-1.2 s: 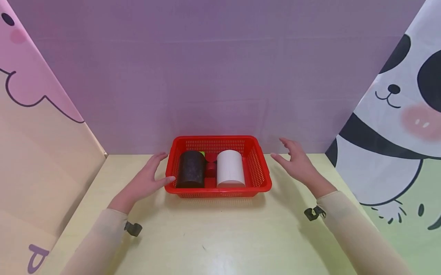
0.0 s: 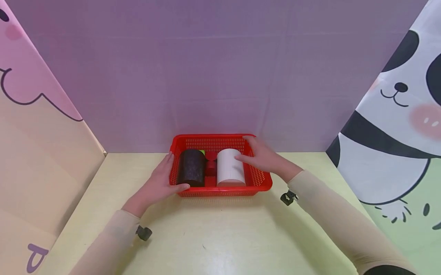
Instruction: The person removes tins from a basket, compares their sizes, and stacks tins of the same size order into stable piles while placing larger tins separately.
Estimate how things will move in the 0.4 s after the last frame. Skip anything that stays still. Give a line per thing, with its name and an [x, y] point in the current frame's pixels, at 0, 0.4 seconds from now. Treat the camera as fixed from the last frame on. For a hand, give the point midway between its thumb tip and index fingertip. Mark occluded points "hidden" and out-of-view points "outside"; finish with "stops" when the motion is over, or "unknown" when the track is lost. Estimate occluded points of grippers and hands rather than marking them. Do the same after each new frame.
right hand: [247, 148] [238, 150]

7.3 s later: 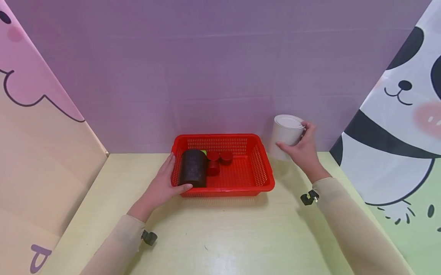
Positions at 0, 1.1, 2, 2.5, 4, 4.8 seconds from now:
large white cylindrical tin: [285, 137] [278, 146] stops
right hand: [294, 133] [286, 143] [285, 147] [285, 147] [283, 138] [247, 140]

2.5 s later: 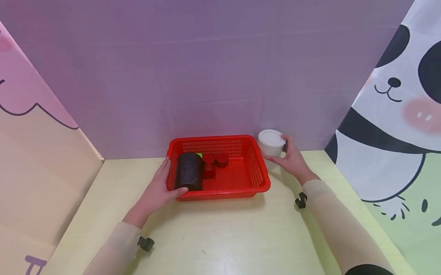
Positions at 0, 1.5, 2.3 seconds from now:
right hand: [280, 147] [277, 138] [242, 141]

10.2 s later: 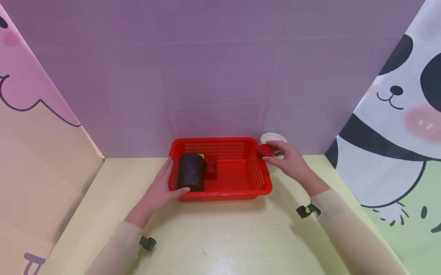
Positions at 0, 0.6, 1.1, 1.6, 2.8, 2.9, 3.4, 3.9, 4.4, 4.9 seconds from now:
small round red tin: [266, 151] [276, 158] [279, 163] [279, 170] [277, 174] stops
right hand: [271, 151] [281, 156] [284, 162] [285, 169] [283, 173] [283, 173] [283, 172] [286, 167] [279, 155] [257, 154]

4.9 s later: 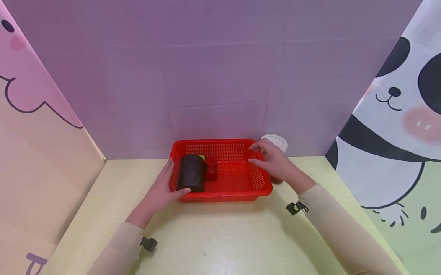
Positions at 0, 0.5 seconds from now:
right hand: [257, 155] [240, 156]

